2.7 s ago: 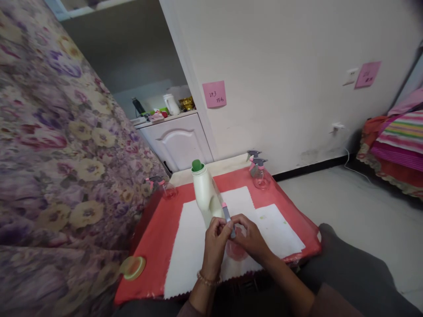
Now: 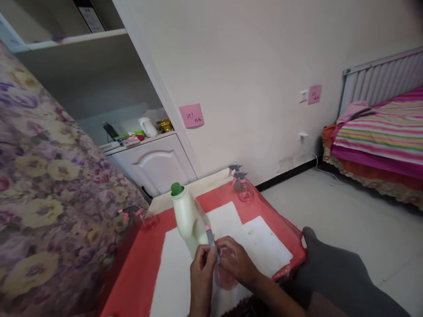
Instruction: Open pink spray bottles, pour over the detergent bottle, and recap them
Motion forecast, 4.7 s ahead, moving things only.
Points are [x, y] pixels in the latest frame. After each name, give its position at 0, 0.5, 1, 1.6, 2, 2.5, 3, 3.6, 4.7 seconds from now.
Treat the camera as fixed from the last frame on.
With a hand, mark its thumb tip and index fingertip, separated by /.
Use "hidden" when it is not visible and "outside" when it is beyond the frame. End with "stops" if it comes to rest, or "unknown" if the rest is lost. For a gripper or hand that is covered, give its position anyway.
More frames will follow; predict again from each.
pink spray bottle with grey trigger head: [223, 269] [224, 268] [224, 269] [225, 269] [224, 267] [225, 265] [224, 270] [224, 271] [222, 282]
left hand: [217, 247]/[218, 253] [217, 247]/[218, 255] [218, 248]/[218, 255] [218, 248]/[217, 255] [217, 247]/[217, 253] [218, 247]/[218, 253] [211, 253]/[216, 247] [237, 287]/[223, 254] [233, 303]/[218, 262]
right hand: [217, 260]/[215, 251] [216, 260]/[216, 252] [215, 261]/[218, 251] [216, 262]/[215, 251] [216, 262]/[214, 248] [217, 259]/[216, 250] [221, 283]/[220, 246] [229, 292]/[223, 253] unknown

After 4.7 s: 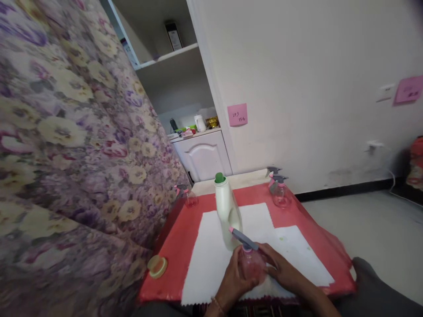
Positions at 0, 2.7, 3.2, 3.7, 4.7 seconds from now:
pink spray bottle with grey trigger head: [252, 262] [186, 209] stops
left hand: [258, 285]/[247, 246] [192, 213]/[179, 210] unknown

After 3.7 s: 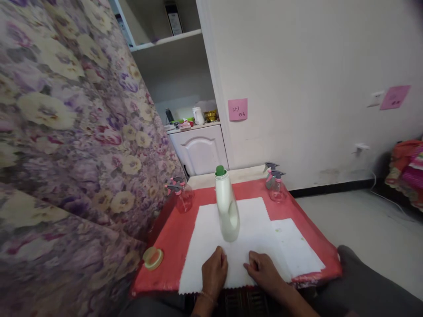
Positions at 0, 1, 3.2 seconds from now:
left hand: [222, 257]/[223, 262] [225, 266]/[229, 269] [173, 287]/[181, 283]
right hand: [246, 265]/[254, 270] [247, 282]/[253, 290] [254, 305]/[251, 309]

